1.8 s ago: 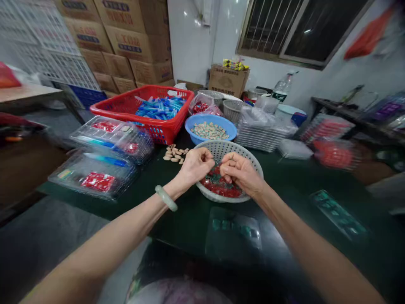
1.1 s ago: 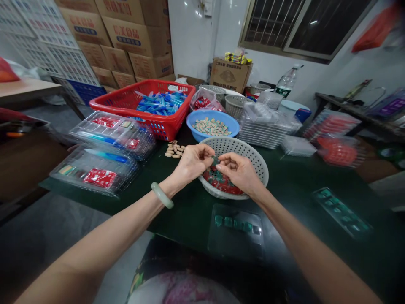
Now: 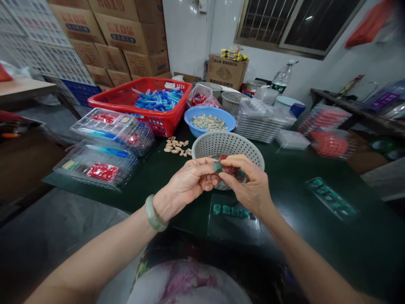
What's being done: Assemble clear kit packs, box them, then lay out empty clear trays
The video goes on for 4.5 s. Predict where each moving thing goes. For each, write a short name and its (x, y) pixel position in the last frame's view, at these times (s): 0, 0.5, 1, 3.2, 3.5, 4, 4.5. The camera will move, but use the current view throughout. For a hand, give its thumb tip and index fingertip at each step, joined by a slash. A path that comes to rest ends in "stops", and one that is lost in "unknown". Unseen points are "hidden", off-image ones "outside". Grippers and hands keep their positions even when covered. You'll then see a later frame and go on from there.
small green plastic piece: (217, 166) (275, 202) (260, 214) hidden hidden hidden hidden
left hand: (222, 169)/(219, 167) (263, 199)/(263, 195) (225, 242)/(232, 238) (190, 213)/(194, 207) (190, 212)/(194, 207) (192, 212)/(198, 208) (192, 213)/(198, 209)
right hand: (224, 174)/(220, 166) (277, 208)/(276, 199) (260, 217)/(255, 212) (223, 169)/(222, 171) (236, 149)/(232, 147) (236, 167)/(238, 167) (238, 158)/(236, 159)

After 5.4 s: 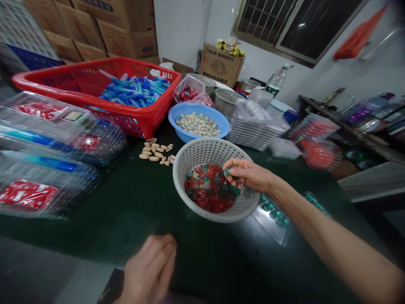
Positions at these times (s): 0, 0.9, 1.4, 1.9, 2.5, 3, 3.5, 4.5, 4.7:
handful of green plastic pieces: (227, 173) (232, 177) (237, 180) (232, 180) (250, 181) (235, 179) (236, 185) (245, 187) (237, 182)
left hand: (170, 251)/(178, 245) (258, 178)/(248, 167) unknown
right hand: (228, 172)/(225, 170) (248, 167)/(248, 174) (238, 167)/(232, 183) (233, 176)/(228, 185) (253, 180)/(243, 186) (245, 181)/(237, 187) (250, 188)/(240, 193) (251, 185)/(241, 194) (243, 178)/(242, 187)

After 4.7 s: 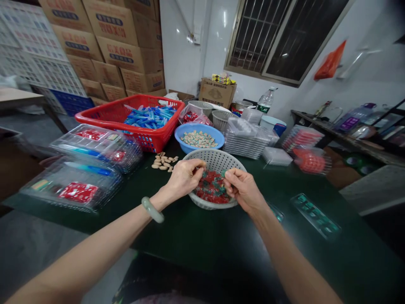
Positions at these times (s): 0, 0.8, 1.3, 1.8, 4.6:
gray perforated basket: (213, 178) (213, 178) (213, 178) (213, 178) (228, 100)
handful of green plastic pieces: (225, 175) (213, 174) hidden hidden hidden
left hand: (203, 168)/(207, 169) (208, 170)/(205, 173) (193, 171)/(198, 169) (194, 190)/(195, 190) (229, 110)/(226, 108)
right hand: (227, 171)/(229, 179) (217, 169)/(213, 172) (223, 169)/(219, 170) (207, 174)/(206, 174) unknown

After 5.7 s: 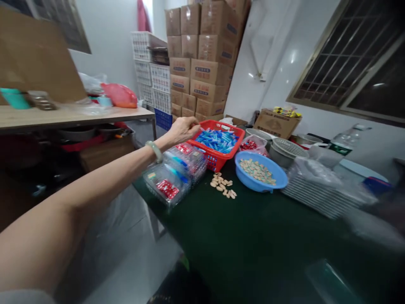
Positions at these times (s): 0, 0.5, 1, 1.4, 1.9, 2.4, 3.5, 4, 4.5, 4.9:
clear tray with green pieces: (329, 283) (329, 283) (329, 283) (329, 283) (329, 283) (329, 283) outside outside outside outside
clear kit tray with pen and red card: (184, 156) (184, 156) (183, 155) (182, 155) (179, 152) (234, 232) (260, 272) stops
left hand: (198, 127)/(199, 128) (155, 157)/(156, 163) (168, 151)/(167, 157) (168, 146)/(168, 150) (167, 147)/(165, 147) (221, 226)/(214, 209) (253, 287)/(246, 277) outside outside outside/(264, 255)

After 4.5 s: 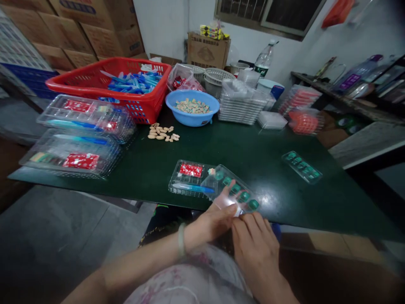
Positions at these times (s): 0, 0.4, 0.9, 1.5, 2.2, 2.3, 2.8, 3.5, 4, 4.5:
clear tray with green pieces: (230, 192) (185, 192) (157, 209) (138, 194) (144, 170) (159, 170) (199, 180) (200, 172) (182, 158) (192, 172)
left hand: (235, 208)/(239, 182) (166, 223)/(192, 167) (120, 220)/(137, 175) (91, 208)/(122, 158) (120, 149)/(158, 135) (147, 146)/(176, 132) (218, 191)/(222, 163) (218, 178)/(216, 151) (177, 128)/(189, 120) (163, 149)/(183, 143)
right hand: (238, 223)/(232, 227) (206, 227)/(199, 235) (186, 249)/(177, 249) (213, 209)/(209, 198) (200, 198)/(194, 195) (203, 198)/(198, 194) (223, 197)/(219, 189) (225, 197)/(223, 187) (203, 204)/(215, 183) (217, 191)/(213, 184)

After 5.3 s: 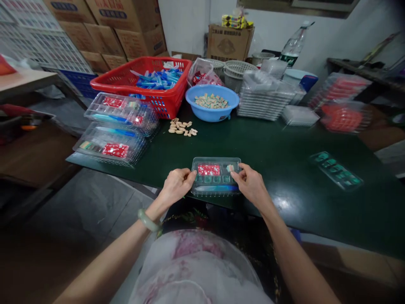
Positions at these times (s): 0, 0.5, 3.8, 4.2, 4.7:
clear tray with green pieces: (216, 175) (218, 175) (218, 144) stops
left hand: (197, 172)/(188, 185) (222, 198)/(218, 161) (101, 110)/(91, 111) (99, 113)/(98, 121) (98, 112)/(96, 116)
right hand: (232, 171)/(235, 165) (238, 173)/(238, 167) (190, 157)/(191, 152) (128, 123)/(131, 126) (122, 115)/(127, 118)

